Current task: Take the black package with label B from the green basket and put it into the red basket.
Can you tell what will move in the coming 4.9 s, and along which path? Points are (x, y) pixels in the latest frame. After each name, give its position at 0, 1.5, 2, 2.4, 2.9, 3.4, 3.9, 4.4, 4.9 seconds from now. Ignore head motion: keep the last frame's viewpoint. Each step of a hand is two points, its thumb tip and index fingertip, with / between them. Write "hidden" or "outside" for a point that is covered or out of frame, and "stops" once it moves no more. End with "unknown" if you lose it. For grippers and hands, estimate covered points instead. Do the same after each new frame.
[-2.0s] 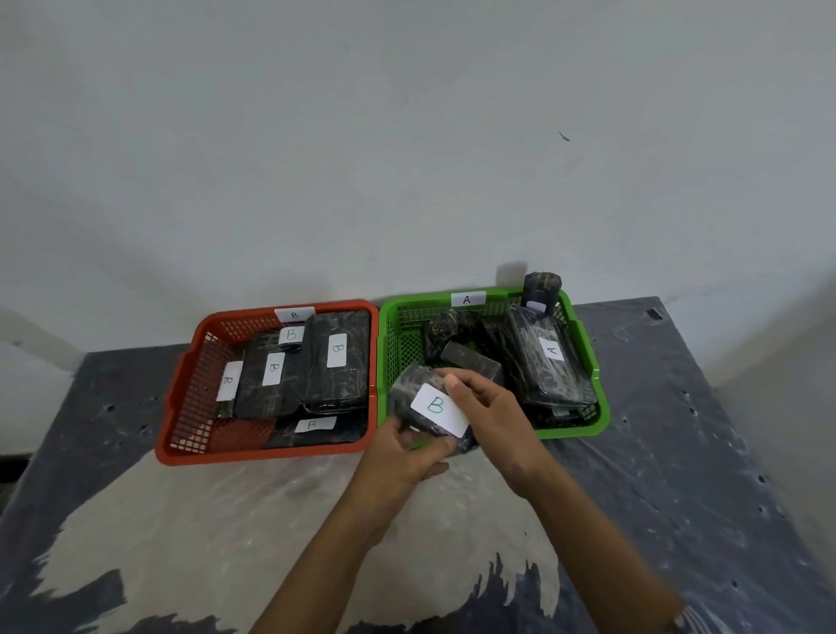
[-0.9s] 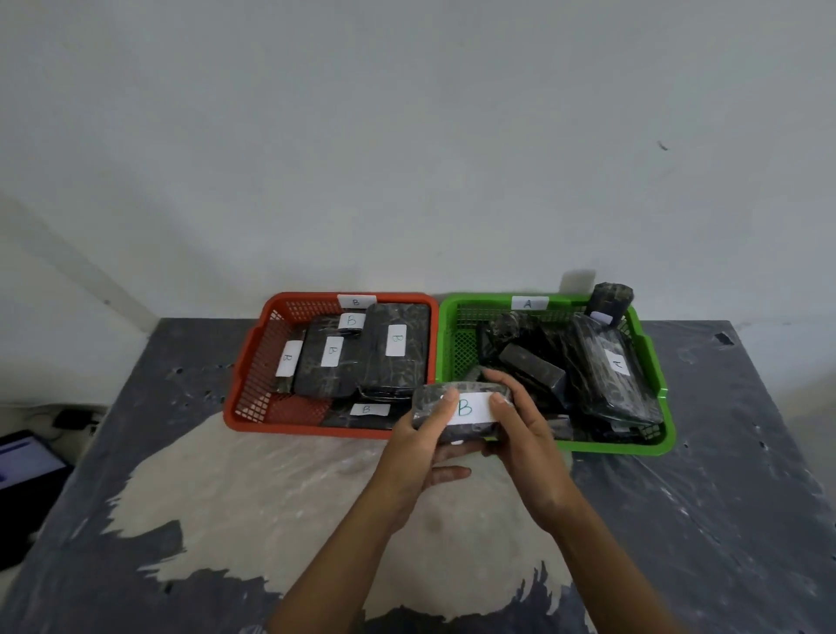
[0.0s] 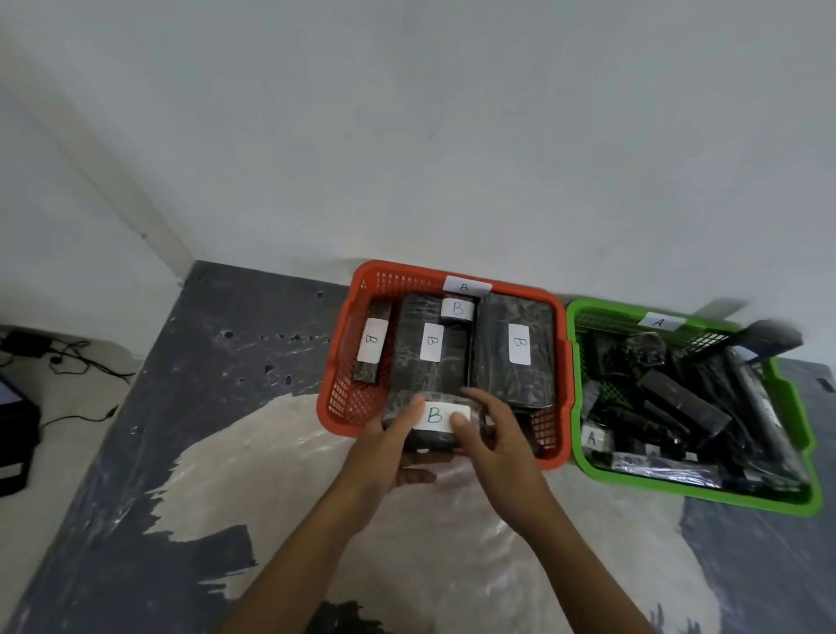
small rounded black package labeled B: (435, 418) (456, 357) stops
slim shiny black package labeled B: (666, 469) (666, 469) (666, 469) (637, 460) (673, 445) (672, 465) (670, 460) (574, 453) (420, 420)
left hand: (422, 398)/(430, 404) (457, 348)/(444, 329) (578, 426)/(593, 418) (637, 478)/(620, 446) (663, 431)/(652, 436) (707, 417)/(681, 415) (697, 471)/(675, 459) (572, 429)/(549, 417) (422, 373)/(412, 356)
right hand: (455, 418)/(455, 393) (457, 392)/(474, 355) (597, 459)/(590, 436) (701, 500)/(680, 448) (748, 462)/(746, 431) (700, 521)/(683, 488) (763, 473)/(737, 446) (646, 486)/(636, 467) (447, 475)/(447, 457)

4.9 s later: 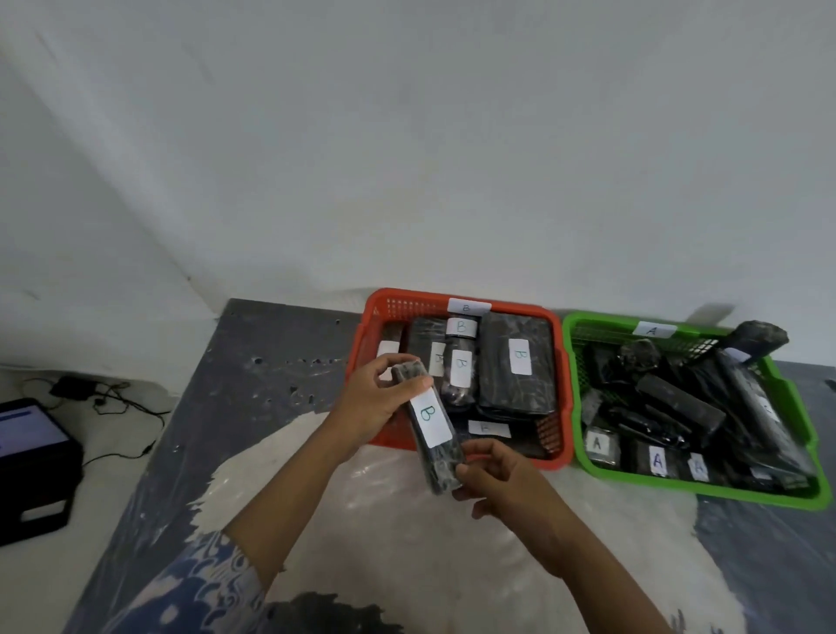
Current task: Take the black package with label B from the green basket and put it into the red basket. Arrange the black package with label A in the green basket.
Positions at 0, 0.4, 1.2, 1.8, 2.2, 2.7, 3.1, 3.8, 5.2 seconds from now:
slim shiny black package labeled B: (430, 424) (421, 406) (388, 353) stops
large black package labeled A: (764, 414) (764, 414) (764, 414) (764, 414) (764, 414) (764, 414) (764, 414) (756, 389) (609, 404)
glossy black package labeled B: (645, 425) (645, 425) (645, 425) (645, 425) (645, 425) (645, 425) (645, 425) (666, 419) hidden
left hand: (429, 378)/(420, 364) (340, 361)/(342, 354) (346, 407)/(339, 379) (347, 407)/(340, 379) (320, 392)/(324, 386) (587, 457)/(605, 455) (666, 443)/(669, 421) (650, 439)/(657, 404) (612, 411)/(593, 399)
right hand: (455, 469)/(456, 455) (421, 449)/(424, 438) (384, 371)/(397, 349) (381, 370)/(397, 339) (494, 411)/(495, 393) (659, 482)/(647, 473) (764, 494)/(802, 459) (796, 450)/(799, 418) (780, 406)/(775, 385)

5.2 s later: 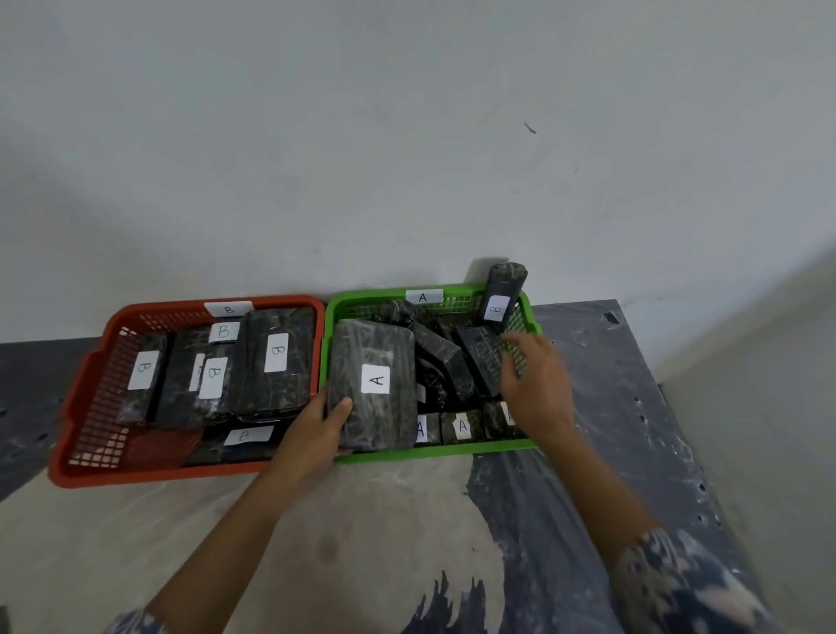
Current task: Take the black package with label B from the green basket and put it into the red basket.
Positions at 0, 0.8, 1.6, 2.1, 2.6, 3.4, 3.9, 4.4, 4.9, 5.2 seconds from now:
long matte black box labeled B: (499, 299) (534, 297) (290, 459) (199, 473) (182, 445) (161, 447) stops
left hand: (345, 395)/(345, 383) (394, 406)/(371, 362) (216, 460)/(230, 452) (135, 476)/(128, 475) (114, 441)/(115, 449) (110, 455)/(127, 446) (113, 455)/(130, 448) (211, 485)/(226, 451) (413, 443)/(413, 393) (401, 435)/(413, 397)
right hand: (507, 355)/(504, 336) (561, 292)/(563, 294) (326, 462)/(325, 457) (222, 490)/(254, 447) (197, 450)/(226, 425) (176, 450)/(195, 434) (176, 447)/(196, 433) (245, 443)/(236, 436) (454, 422)/(452, 415) (444, 363)/(483, 333)

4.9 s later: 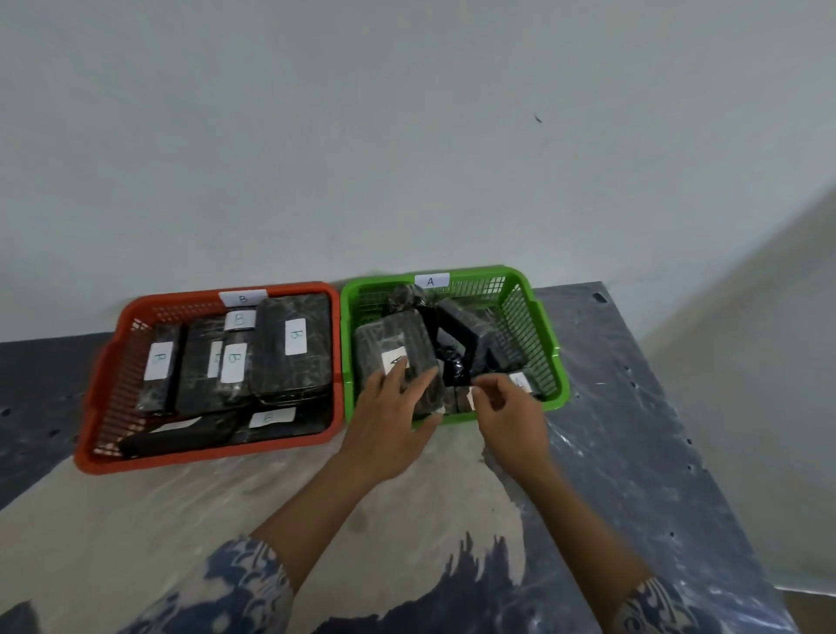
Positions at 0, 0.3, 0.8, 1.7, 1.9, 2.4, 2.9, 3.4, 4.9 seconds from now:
square black box labeled B: (464, 332) (464, 324) (497, 310) (360, 371) (312, 365) (292, 325) (299, 316) (293, 312) (292, 315)
glossy black package labeled B: (452, 367) (452, 367) (452, 367) (452, 367) (452, 367) (452, 367) (452, 367) (452, 367) (452, 348)
left hand: (438, 410)/(433, 365) (423, 405)/(432, 370) (459, 379)/(442, 356) (321, 376)/(307, 372) (291, 391)/(269, 378) (267, 342)/(253, 329) (274, 336)/(259, 318) (298, 346)/(265, 314) (436, 392)/(382, 354)
right hand: (474, 388)/(471, 383) (458, 338)/(490, 311) (519, 326)/(522, 324) (398, 380)/(397, 370) (349, 370)/(351, 370) (307, 353)/(328, 325) (317, 341)/(333, 313) (334, 346)/(341, 332) (456, 363)/(457, 334)

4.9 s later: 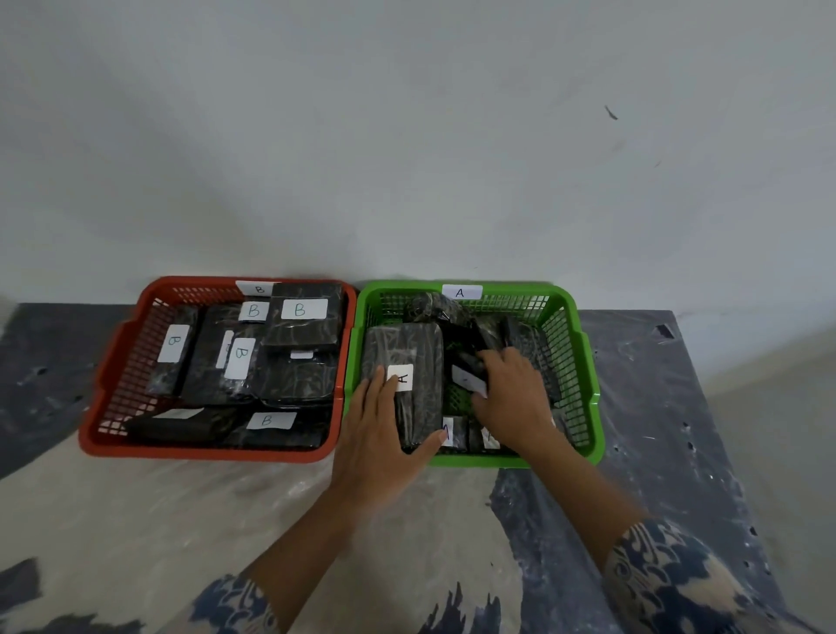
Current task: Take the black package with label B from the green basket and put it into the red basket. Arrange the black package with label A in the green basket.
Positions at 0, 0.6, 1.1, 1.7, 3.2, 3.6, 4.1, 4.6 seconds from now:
glossy black package labeled B: (472, 374) (470, 438) (342, 470) (169, 444) (220, 327) stops
left hand: (441, 429)/(392, 372) (430, 424)/(430, 383) (303, 463)/(299, 415) (130, 414)/(155, 406) (219, 349)/(205, 308) (216, 353)/(207, 313) (300, 418)/(312, 386) (404, 441)/(401, 391)
right hand: (474, 391)/(481, 358) (503, 435)/(490, 403) (367, 459)/(357, 431) (184, 475)/(186, 444) (259, 402)/(290, 372) (256, 400)/(288, 372) (321, 432)/(332, 404) (516, 442)/(506, 434)

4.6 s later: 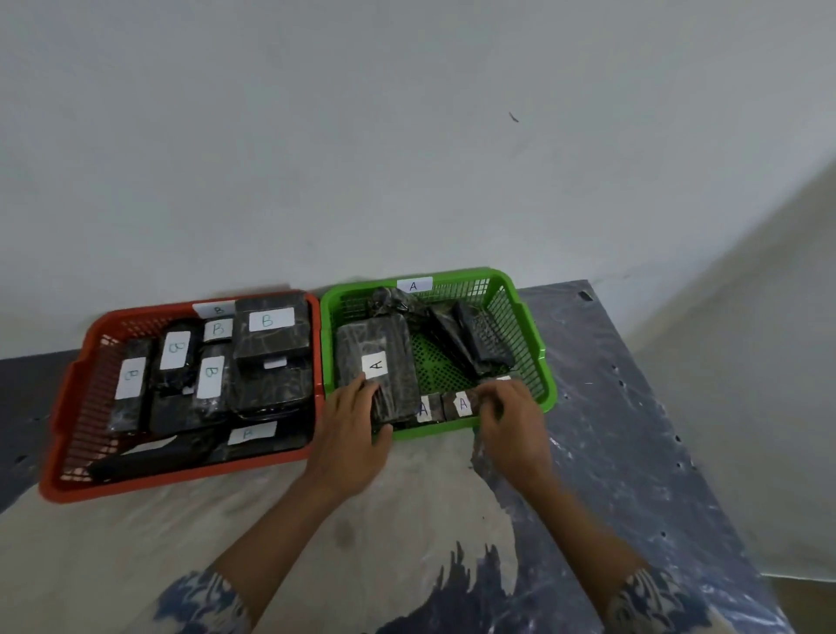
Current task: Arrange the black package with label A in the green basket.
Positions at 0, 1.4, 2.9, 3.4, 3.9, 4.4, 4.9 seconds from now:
flat dark package labeled A: (486, 337) (489, 328) (348, 356) (347, 354) (347, 355) (348, 353) (378, 357)
flat grey-black package labeled A: (451, 340) (451, 340) (393, 373) (392, 376) (392, 375) (392, 374) (470, 342)
narrow black package labeled A: hidden hidden (454, 341) (472, 331) (474, 331) (474, 329) hidden
left hand: (389, 420)/(377, 377) (459, 364)/(442, 345) (386, 359)/(368, 352) (384, 359)/(369, 352) (385, 360)/(369, 351) (386, 358)/(370, 350) (387, 346)/(373, 343)
right hand: (486, 400)/(477, 395) (519, 328)/(501, 330) (450, 350)/(461, 329) (454, 356)/(473, 325) (459, 352)/(490, 337) (458, 345)/(489, 335) (474, 331)/(470, 329)

